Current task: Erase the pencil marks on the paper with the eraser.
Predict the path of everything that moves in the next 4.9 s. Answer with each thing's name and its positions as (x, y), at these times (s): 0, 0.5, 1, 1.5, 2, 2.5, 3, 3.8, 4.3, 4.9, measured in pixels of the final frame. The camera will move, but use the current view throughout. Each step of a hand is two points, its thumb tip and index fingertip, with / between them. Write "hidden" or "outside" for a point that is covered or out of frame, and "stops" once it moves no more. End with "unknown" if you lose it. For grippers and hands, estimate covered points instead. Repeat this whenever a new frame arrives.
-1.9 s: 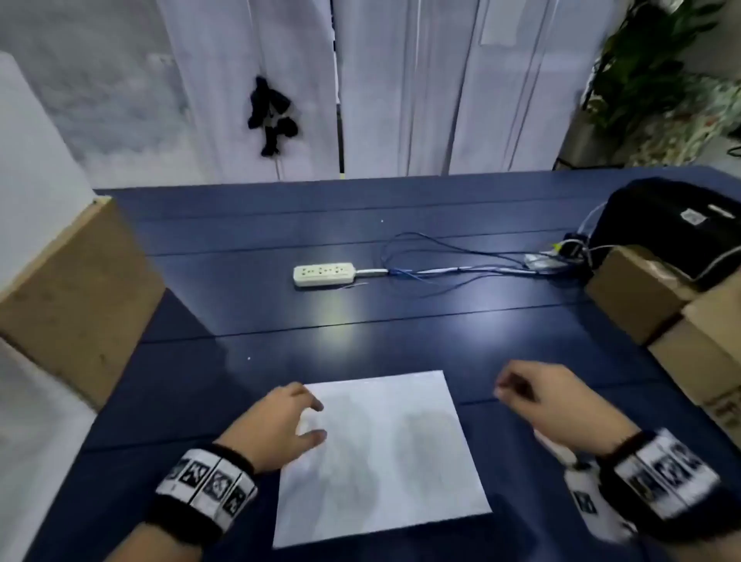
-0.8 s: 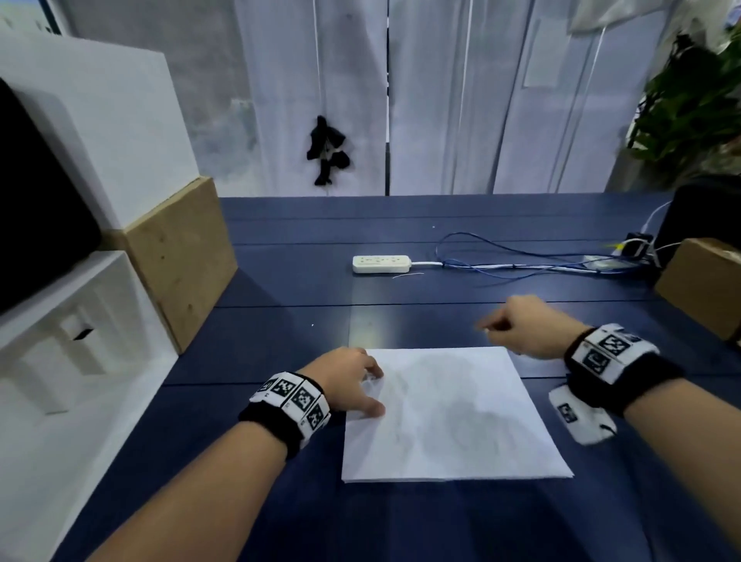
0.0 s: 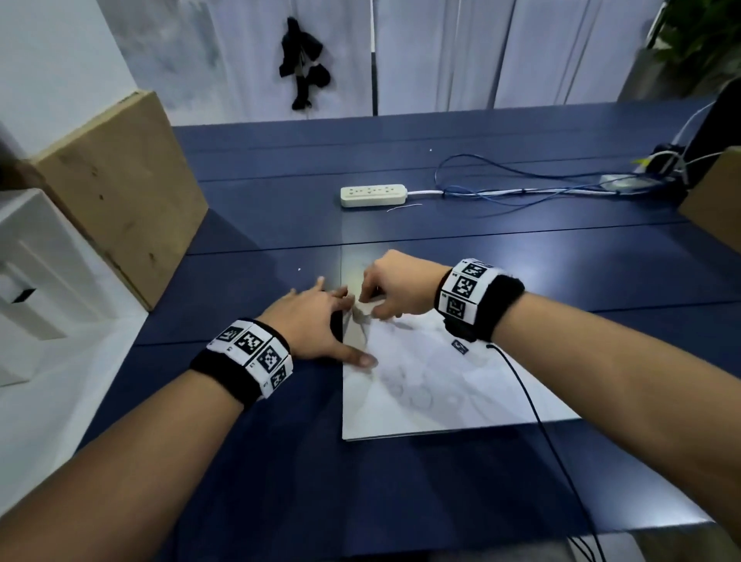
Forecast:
small white eraser: (368, 307) (366, 328) (364, 323) (363, 300) (364, 306) (362, 321) (369, 321) (373, 329) (370, 312) (374, 298)
right hand: (375, 314)/(369, 308) (381, 330)/(369, 324) (377, 326)/(365, 319) (373, 304)/(361, 298) (375, 307)/(363, 305) (374, 323)/(360, 317) (382, 321)/(370, 320) (385, 330)/(371, 326) (383, 310)/(371, 307) (383, 302)/(376, 301)

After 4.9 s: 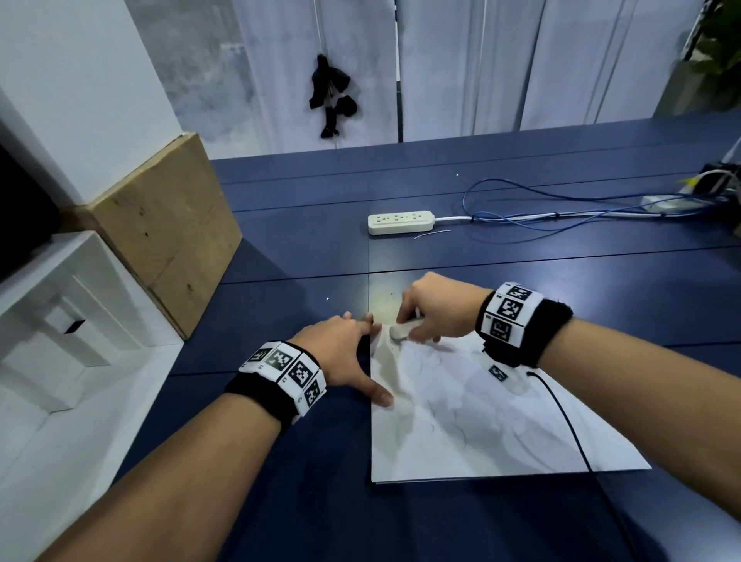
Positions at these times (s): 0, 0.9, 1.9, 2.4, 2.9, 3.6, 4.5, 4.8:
small white eraser: (403, 330) (413, 350) (418, 363) (410, 348) (405, 326) (423, 367) (427, 367) (416, 333)
right hand: (412, 334)/(405, 333) (420, 355)/(410, 350) (427, 363)/(412, 359) (421, 348)/(410, 346) (414, 334)/(405, 328) (433, 371)/(418, 365) (429, 375)/(420, 367) (422, 339)/(414, 333)

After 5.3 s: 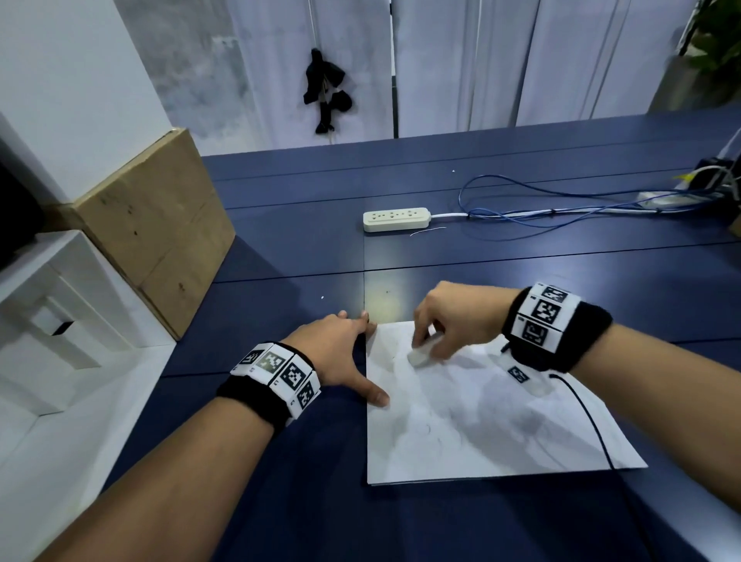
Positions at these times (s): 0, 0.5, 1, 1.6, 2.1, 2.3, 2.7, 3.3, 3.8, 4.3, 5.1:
small white eraser: (424, 352) (426, 368) (424, 357) (415, 318) (417, 339) (418, 337) (423, 342) (423, 332) (430, 359) (430, 350) (436, 357)
right hand: (430, 359)/(419, 350) (430, 375)/(421, 366) (429, 358)/(419, 351) (418, 322)/(411, 318) (422, 346)/(415, 338) (422, 345)/(415, 337) (424, 347)/(419, 340) (430, 338)/(419, 332) (431, 366)/(427, 357) (431, 357)/(425, 348) (439, 361)/(432, 355)

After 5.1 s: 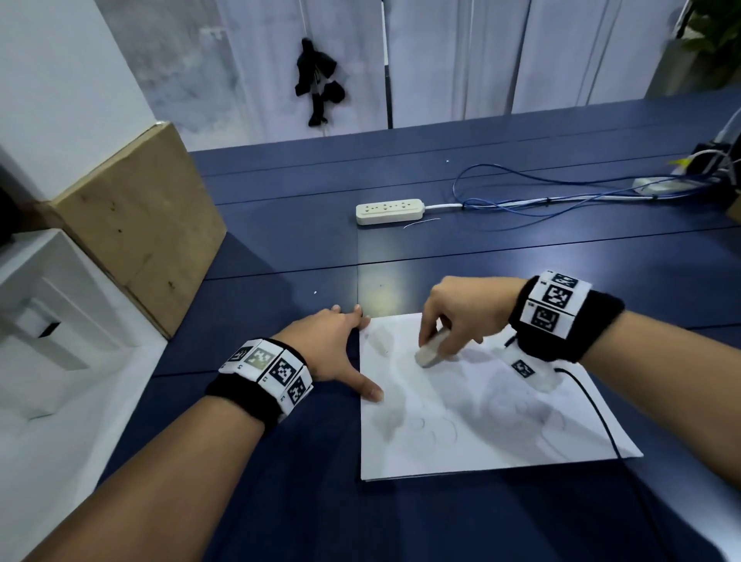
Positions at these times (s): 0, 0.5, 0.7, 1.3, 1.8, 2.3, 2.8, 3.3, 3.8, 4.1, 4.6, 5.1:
small white eraser: (431, 350) (419, 317) (427, 341) (425, 333) (425, 313) (433, 322) (439, 349) (429, 336) (427, 312) (431, 316) (436, 307) (438, 336)
right hand: (434, 354)/(426, 348) (425, 327)/(419, 323) (430, 348)/(423, 341) (423, 340)/(425, 333) (428, 316)/(429, 314) (434, 329)/(431, 323) (435, 356)/(434, 347) (423, 341)/(431, 336) (432, 315)/(429, 314) (429, 325)/(431, 321) (438, 313)/(436, 312) (433, 344)/(440, 337)

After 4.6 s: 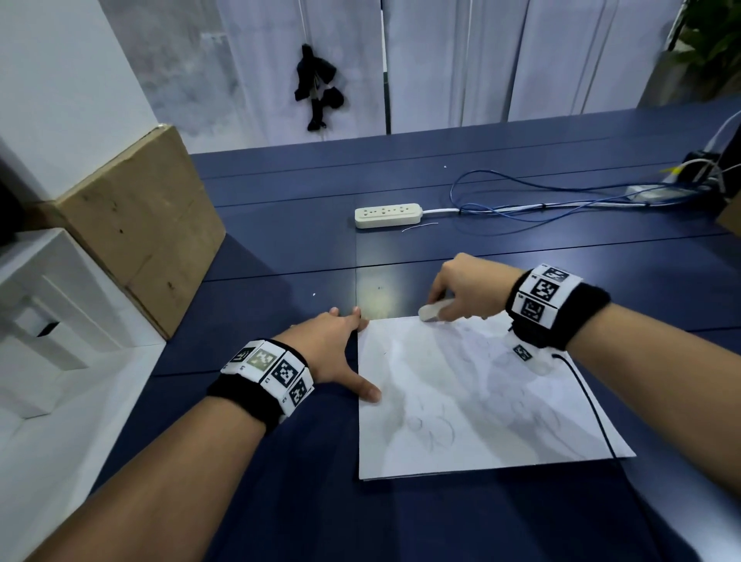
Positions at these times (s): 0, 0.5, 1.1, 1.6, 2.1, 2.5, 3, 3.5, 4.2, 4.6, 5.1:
small white eraser: (433, 309) (435, 338) (432, 315) (431, 316) (441, 355) (448, 356) (446, 351) (449, 352) (405, 437) (401, 446) (397, 435)
left hand: (379, 404)/(361, 316) (379, 403)/(363, 317) (378, 404)/(361, 317) (379, 404)/(363, 317) (378, 403)/(364, 318) (377, 404)/(364, 319) (380, 403)/(363, 317) (380, 461)/(379, 369) (381, 470)/(373, 371) stops
right hand: (435, 315)/(433, 314) (430, 345)/(437, 338) (424, 323)/(433, 319) (422, 325)/(432, 320) (439, 362)/(432, 352) (450, 360)/(441, 352) (438, 361)/(444, 352) (440, 363)/(444, 356) (421, 445)/(401, 434) (418, 457)/(406, 443) (416, 439)/(401, 430)

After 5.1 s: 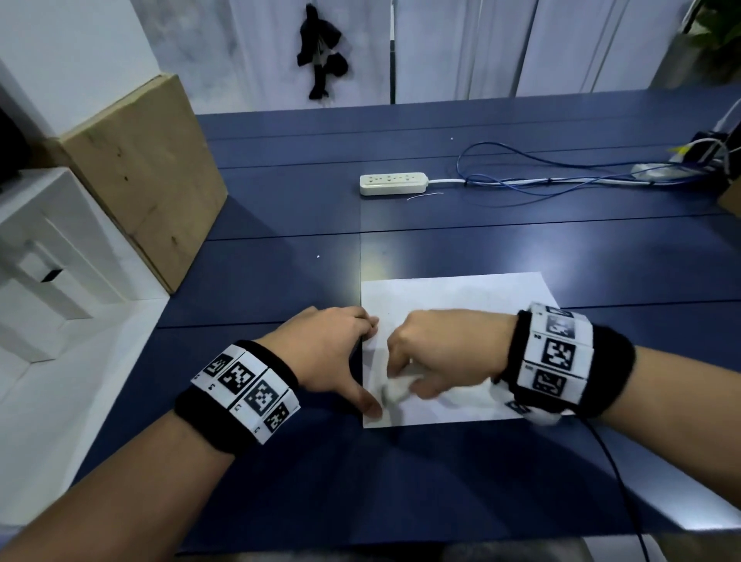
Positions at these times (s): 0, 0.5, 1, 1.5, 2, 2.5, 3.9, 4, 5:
small white eraser: (399, 387) (398, 346) (396, 356) (411, 397) (404, 376) (407, 344) (418, 383) (420, 389) (423, 336)
right hand: (418, 390)/(404, 382) (416, 355)/(412, 351) (420, 362)/(419, 356) (430, 402)/(409, 394) (423, 379)/(408, 375) (422, 353)/(411, 350) (429, 385)/(410, 375) (427, 392)/(405, 383) (429, 337)/(424, 329)

